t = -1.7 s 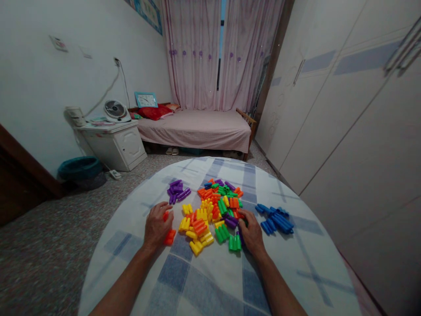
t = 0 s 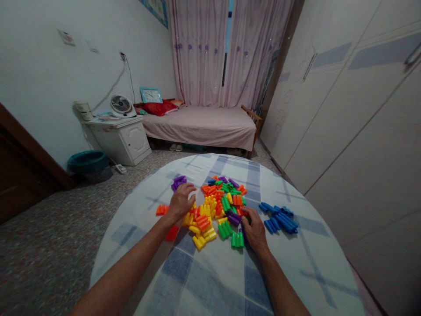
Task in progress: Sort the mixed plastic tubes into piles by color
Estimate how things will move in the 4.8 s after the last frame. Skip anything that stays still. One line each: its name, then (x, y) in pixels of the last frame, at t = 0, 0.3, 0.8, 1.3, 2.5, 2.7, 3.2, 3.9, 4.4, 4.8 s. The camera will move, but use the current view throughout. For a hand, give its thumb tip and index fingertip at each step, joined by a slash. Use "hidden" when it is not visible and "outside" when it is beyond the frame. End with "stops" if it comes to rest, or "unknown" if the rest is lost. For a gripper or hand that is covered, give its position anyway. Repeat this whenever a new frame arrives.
long orange tube cluster: (207, 190) (207, 190) (206, 191) (189, 199) (163, 218) stops
short orange tube block: (216, 178) (216, 178) (216, 178) (216, 178) (216, 178) (216, 178) (216, 178) (215, 178) (217, 177) (174, 193)
left hand: (193, 196)/(196, 191) (204, 194)/(211, 190) (202, 196)/(206, 192) (185, 205)/(187, 203) (156, 211)/(156, 208) (155, 212)/(154, 207) (180, 195)/(183, 190) (216, 178)/(216, 175) (215, 176)/(216, 174) (175, 191)/(175, 189)

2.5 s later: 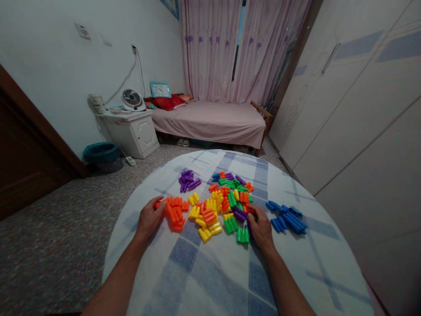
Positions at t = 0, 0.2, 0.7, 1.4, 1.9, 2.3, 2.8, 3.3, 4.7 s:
short orange tube block: (222, 175) (222, 175) (222, 175) (222, 173) (224, 172) (182, 185) (166, 201) (162, 200) (162, 200)
purple tube block: (230, 176) (230, 176) (230, 176) (230, 176) (230, 176) (230, 176) (230, 176) (230, 177) (197, 174)
left hand: (165, 202)/(164, 199) (164, 203)/(163, 199) (188, 188)/(191, 184) (224, 174)/(223, 171) (223, 171)/(224, 170) (183, 184)/(183, 183) (166, 191)/(167, 189) (226, 180)/(228, 177) (215, 173)/(216, 170)

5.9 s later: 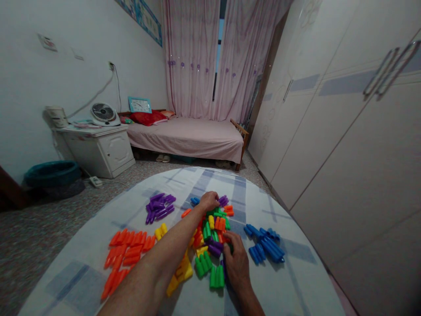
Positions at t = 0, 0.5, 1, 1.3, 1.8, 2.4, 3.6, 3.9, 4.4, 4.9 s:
purple tube block: (223, 201) (187, 188) (157, 199) stops
orange three-tube block: (176, 256) (176, 256) (176, 256) (176, 256) (179, 253) (150, 248) hidden hidden hidden hidden
yellow tube block: (161, 232) (161, 232) (161, 232) (161, 232) (161, 232) (161, 232) (157, 233) (157, 227) (258, 286) (261, 292)
left hand: (218, 204)/(219, 200) (183, 191)/(183, 190) (163, 213)/(166, 207) (160, 264)/(165, 247) (178, 261)/(178, 245) (148, 254)/(153, 242) (126, 249)/(129, 239) stops
right hand: (227, 244)/(222, 235) (227, 243)/(223, 235) (227, 244)/(222, 235) (226, 244)/(223, 235) (227, 244)/(223, 236) (227, 244)/(223, 236) (157, 235)/(158, 227) (158, 231)/(158, 219) (254, 286)/(253, 268) (252, 251)/(267, 233)

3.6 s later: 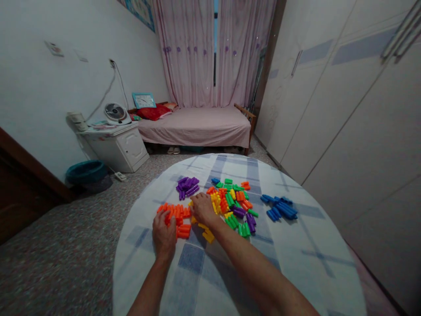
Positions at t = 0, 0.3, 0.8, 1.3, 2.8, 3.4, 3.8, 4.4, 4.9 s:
yellow tube block: (191, 205) (192, 199) (280, 234) (289, 237) stops
bunch of blue tubes: (280, 207) (280, 207) (280, 207) (276, 206) (275, 199) stops
small yellow tube block: (232, 194) (232, 194) (232, 194) (232, 194) (251, 192) (281, 223) (291, 224) stops
yellow three-tube block: (228, 215) (228, 215) (228, 215) (228, 215) (228, 215) (228, 215) (228, 215) (234, 201) (267, 223)
right hand: (192, 206)/(191, 201) (192, 203)/(190, 194) (274, 235)/(271, 224) (269, 214)/(281, 200) (254, 193)/(251, 190) (286, 221)/(281, 218) (233, 202)/(233, 199) (241, 195)/(239, 195) (274, 214)/(270, 213)

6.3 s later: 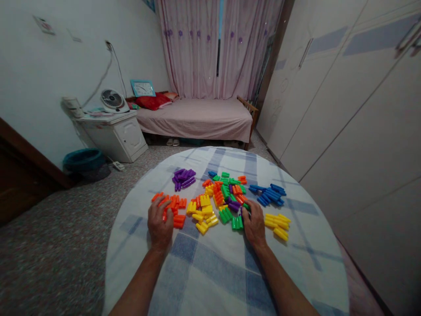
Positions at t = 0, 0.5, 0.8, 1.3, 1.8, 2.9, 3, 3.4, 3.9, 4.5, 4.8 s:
yellow tube block: (205, 201) (205, 201) (202, 201) (206, 198) (269, 211) stops
orange tube block: (197, 202) (197, 202) (197, 202) (197, 202) (197, 202) (190, 205) (191, 211) (189, 214) (168, 209) hidden hidden
left hand: (170, 210)/(172, 202) (189, 214)/(189, 210) (189, 213)/(189, 209) (187, 213)/(188, 209) (184, 211)/(186, 207) (197, 205)/(193, 200) (198, 210)/(194, 203) (191, 216)/(190, 208) (157, 208)/(156, 203) (179, 205)/(181, 199) (204, 203)/(204, 196)
right hand: (245, 208)/(244, 202) (209, 211)/(210, 202) (200, 206)/(205, 200) (207, 203)/(210, 195) (270, 211)/(271, 207) (244, 211)/(242, 203) stops

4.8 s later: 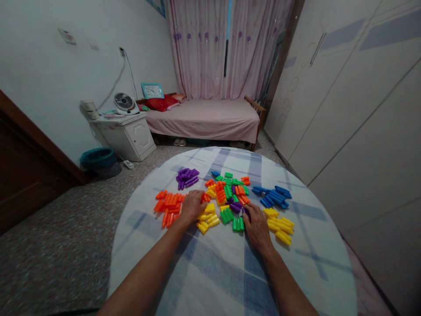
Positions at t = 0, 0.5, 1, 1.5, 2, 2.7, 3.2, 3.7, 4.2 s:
orange three-tube block: (205, 198) (176, 196) (149, 209) stops
yellow three-tube block: (189, 207) (189, 207) (189, 207) (201, 211) (204, 206) (206, 203) stops
wide orange tube block: (221, 198) (221, 198) (221, 198) (221, 198) (220, 196) (187, 206) stops
left hand: (206, 202)/(206, 195) (179, 199)/(175, 191) (181, 205)/(181, 198) (195, 209)/(196, 203) (222, 200)/(223, 192) (189, 209)/(189, 200) (190, 210)/(189, 204) (206, 183)/(211, 180) unknown

